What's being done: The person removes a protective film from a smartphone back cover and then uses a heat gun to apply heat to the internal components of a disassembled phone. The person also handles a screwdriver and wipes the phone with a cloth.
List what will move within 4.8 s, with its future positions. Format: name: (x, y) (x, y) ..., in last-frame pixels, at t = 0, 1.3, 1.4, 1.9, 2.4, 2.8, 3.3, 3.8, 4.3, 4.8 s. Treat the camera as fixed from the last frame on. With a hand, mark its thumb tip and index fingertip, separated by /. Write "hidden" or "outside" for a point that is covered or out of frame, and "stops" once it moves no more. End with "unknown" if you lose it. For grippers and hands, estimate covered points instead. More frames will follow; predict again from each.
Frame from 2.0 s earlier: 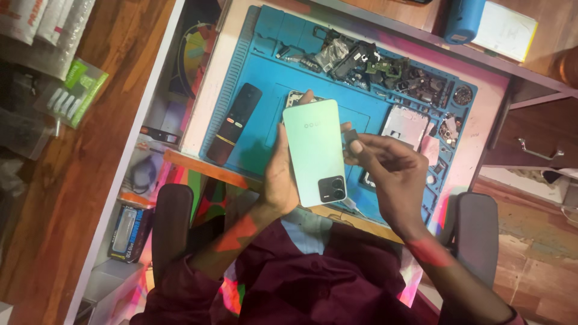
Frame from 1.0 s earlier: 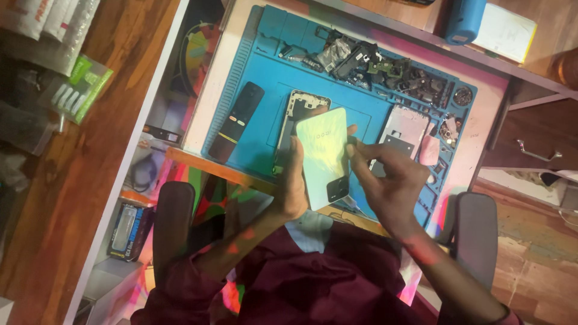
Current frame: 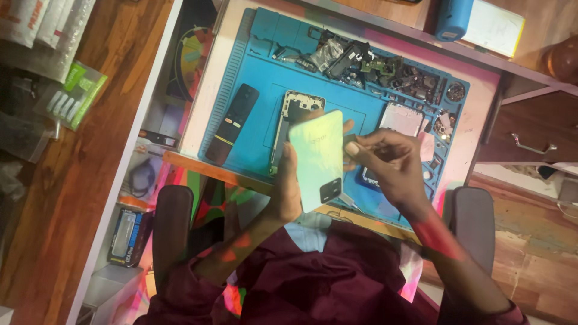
smartphone body: (317, 162) (319, 167) (320, 168) (319, 171) (320, 169) (273, 131) (291, 142) (304, 152) (305, 150) (317, 158)
mint green back cover with black inside: (317, 162) (319, 167) (320, 168) (319, 171) (320, 169) (273, 131) (291, 142) (304, 152) (305, 150) (317, 158)
thin metal pry strip: (350, 141) (356, 149) (355, 150) (356, 150) (356, 151) (451, 130) (448, 158) stops
small dark pry pick: hidden hidden hidden hidden hidden (360, 163) (362, 164) (363, 164) (365, 165) (357, 146)
left hand: (283, 143)/(323, 112) (281, 136)/(326, 113) (285, 137)/(330, 114) (282, 133)/(329, 112) (283, 150)/(327, 120) (220, 106)/(261, 76) (257, 112)/(302, 96) (274, 116)/(321, 109) (274, 116)/(320, 108) (292, 132)/(321, 107)
right hand: (354, 150)/(354, 147) (359, 155)/(357, 146) (357, 157)/(355, 149) (358, 157)/(358, 146) (353, 157)/(352, 149) (448, 144)/(447, 138) (372, 166)/(366, 148) (369, 167)/(373, 157) (379, 163)/(372, 159) (363, 157)/(365, 143)

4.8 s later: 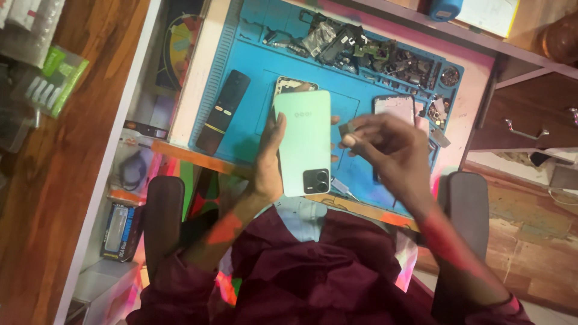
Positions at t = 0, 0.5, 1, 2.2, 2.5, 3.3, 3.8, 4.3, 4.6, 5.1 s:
smartphone body: (303, 144) (303, 148) (305, 148) (307, 149) (308, 149) (307, 154) (311, 161) (313, 161) (317, 162) (322, 164)
mint green back cover with black inside: (303, 144) (303, 148) (305, 148) (307, 149) (308, 149) (308, 154) (312, 161) (314, 161) (318, 162) (323, 164)
small dark pry pick: (346, 131) (338, 132) (341, 132) (340, 132) (340, 132) (339, 132) (344, 138) (348, 134) (353, 130) (358, 124)
left hand: (276, 117)/(306, 91) (268, 119)/(304, 93) (267, 121)/(305, 95) (272, 122)/(309, 97) (273, 122)/(310, 97) (297, 133)/(312, 100) (304, 136)/(322, 108) (309, 141)/(326, 110) (311, 139)/(327, 108) (316, 139)/(335, 110)
right hand: (351, 141)/(353, 127) (342, 142)/(342, 130) (343, 142)/(343, 129) (343, 142)/(345, 129) (341, 140)/(342, 129) (345, 143)/(344, 134) (347, 146)/(346, 136) (349, 142)/(349, 135) (354, 137)/(354, 131) (362, 131)/(359, 126)

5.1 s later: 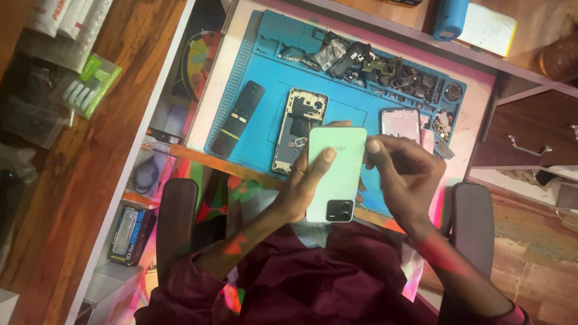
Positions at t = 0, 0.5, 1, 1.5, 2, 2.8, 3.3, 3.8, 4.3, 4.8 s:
smartphone body: (335, 174) (337, 174) (336, 173) (340, 172) (338, 172) (336, 183) (335, 183) (343, 180) (360, 138) (366, 138)
mint green back cover with black inside: (336, 174) (338, 174) (338, 174) (341, 175) (339, 174) (334, 186) (335, 185) (340, 184) (360, 142) (364, 144)
small dark pry pick: (368, 140) (373, 137) (372, 137) (373, 143) (370, 145) (362, 158) (359, 159) (362, 159) (389, 111) (393, 122)
left hand: (331, 150)/(349, 125) (332, 151)/(348, 129) (336, 154)/(352, 131) (343, 161)/(357, 134) (342, 163)/(357, 135) (314, 153)/(362, 143) (322, 160)/(362, 146) (322, 171)/(359, 146) (369, 96)/(403, 98) (373, 101)/(405, 110)
right hand: (373, 145)/(370, 142) (375, 143)/(373, 140) (379, 142)/(380, 136) (365, 154)/(373, 138) (368, 153)/(371, 143) (365, 161)/(376, 157) (361, 166)/(365, 154) (373, 165)/(368, 154) (389, 115)/(403, 105) (392, 125)/(401, 117)

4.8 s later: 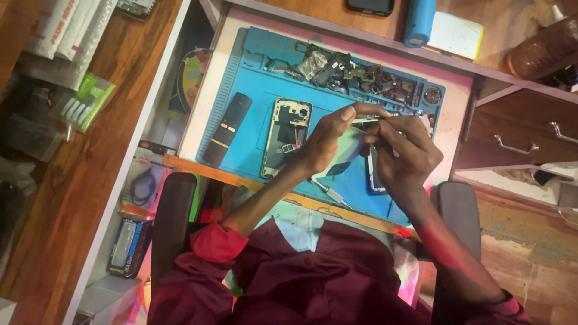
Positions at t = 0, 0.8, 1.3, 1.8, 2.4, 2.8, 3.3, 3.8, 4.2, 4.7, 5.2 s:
smartphone body: (348, 144) (344, 133) (347, 149) (333, 135) (320, 121) (305, 101) (285, 99) (263, 100) (271, 125) (279, 131) (266, 139)
mint green back cover with black inside: (346, 150) (339, 155) (339, 169) (344, 180) (354, 215) (361, 208) (355, 200) (288, 124) (274, 125) (299, 148) (347, 201)
small dark pry pick: (370, 127) hidden hidden hidden hidden hidden hidden (429, 138) hidden hidden hidden
left hand: (350, 110)/(383, 116) (335, 102)/(370, 109) (354, 132)/(379, 120) (358, 125)/(363, 96) (341, 96)/(341, 69) (314, 54)/(312, 33) (289, 49)/(291, 20) (286, 75)/(283, 46) (252, 76)/(270, 56) (299, 113)/(295, 80) (273, 102)/(266, 78)
right hand: (371, 131)/(377, 123) (366, 153)/(371, 151) (376, 155)/(366, 150) (364, 197)/(362, 186) (378, 241)/(374, 236) (395, 243)/(397, 238) (430, 229)/(422, 224) (433, 148)/(433, 133) (438, 144)/(430, 135) (327, 193)/(327, 144) (348, 197)/(325, 178)

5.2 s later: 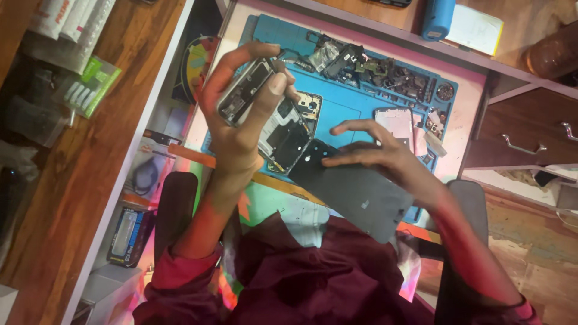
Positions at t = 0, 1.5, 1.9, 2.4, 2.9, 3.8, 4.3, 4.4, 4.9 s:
smartphone body: (273, 122) (292, 157) (275, 157) (331, 222) (286, 152) (262, 113) (141, 83) (172, 77) (297, 139)
mint green back cover with black inside: (352, 190) (339, 182) (332, 176) (344, 182) (357, 190) (347, 199) (349, 180) (360, 157) (347, 142)
left hand: (281, 82)/(274, 56) (313, 137)/(313, 121) (293, 130)/(289, 108) (363, 202)/(375, 188) (295, 128)/(296, 112) (281, 98)/(273, 67) (143, 55)/(157, 44) (179, 64)/(174, 42) (324, 155)/(320, 114)
right hand: (353, 185)/(330, 165) (331, 164)/(343, 178) (335, 167)/(335, 175) (344, 174)/(338, 165) (339, 181)/(336, 181) (324, 181)/(321, 175) (342, 153)/(340, 147) (365, 132)/(361, 123) (359, 131)/(361, 117)

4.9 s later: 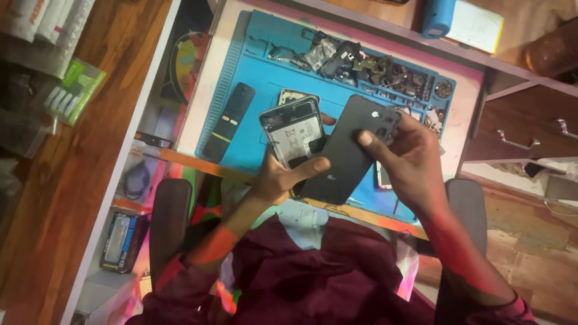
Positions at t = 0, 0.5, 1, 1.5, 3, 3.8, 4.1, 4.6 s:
smartphone body: (296, 144) (209, 109) (204, 108) (211, 109) (246, 137) (250, 140) (251, 142) (254, 143)
mint green back cover with black inside: (350, 151) (340, 144) stops
black phone housing with cream rim: (287, 129) (287, 129) (287, 129) (287, 126) (369, 125) (506, 15) (511, 21) (519, 13)
left hand: (325, 161)/(320, 118) (222, 96)/(212, 69) (213, 97)/(204, 68) (229, 95)/(226, 76) (255, 115)/(268, 105) (260, 118)/(271, 110) (262, 121)/(269, 107) (266, 122)/(277, 115)
right hand: (361, 136)/(363, 120) (346, 126)/(371, 90) (304, 145)/(313, 149) (298, 149)/(314, 140) (387, 155)/(392, 134) (539, 19)/(522, 19) (472, 62)/(545, 14) (451, 73)/(504, 11)

